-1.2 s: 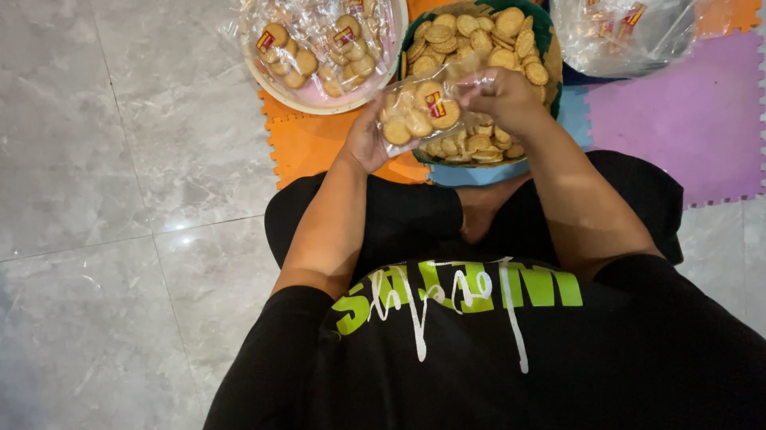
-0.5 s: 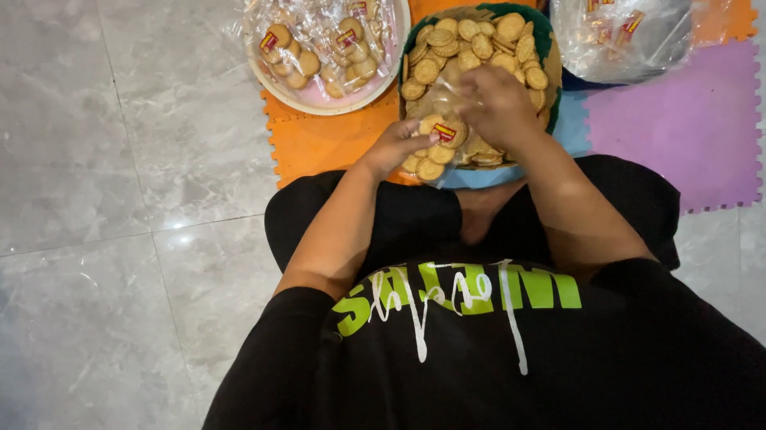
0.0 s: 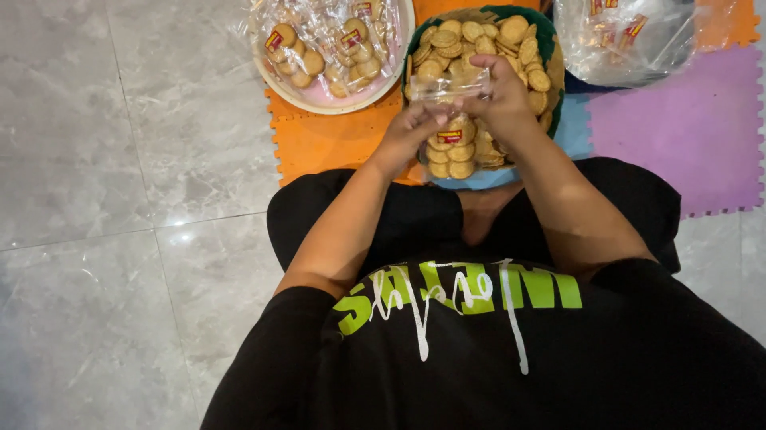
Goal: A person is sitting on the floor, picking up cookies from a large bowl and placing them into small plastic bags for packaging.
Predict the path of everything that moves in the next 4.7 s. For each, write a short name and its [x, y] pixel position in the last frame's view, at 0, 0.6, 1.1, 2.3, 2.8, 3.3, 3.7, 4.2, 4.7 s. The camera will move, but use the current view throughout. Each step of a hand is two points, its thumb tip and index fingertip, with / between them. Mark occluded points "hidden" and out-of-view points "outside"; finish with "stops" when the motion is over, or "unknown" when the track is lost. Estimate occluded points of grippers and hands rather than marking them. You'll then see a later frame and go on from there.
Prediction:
left hand: [442, 121]/[446, 113] [436, 106]/[439, 106] [423, 102]/[431, 102] [423, 103]/[431, 94] [441, 105]/[444, 104] [421, 94]/[429, 88] [443, 99]/[447, 94] [425, 98]/[428, 92] [427, 102]/[430, 96]
right hand: [460, 105]/[472, 60] [451, 103]/[458, 68] [465, 94]/[476, 66] [474, 87]/[485, 63] [455, 103]/[464, 69] [479, 78]/[486, 57] [459, 96]/[466, 76] [474, 85]/[482, 68] [466, 87]/[474, 78]

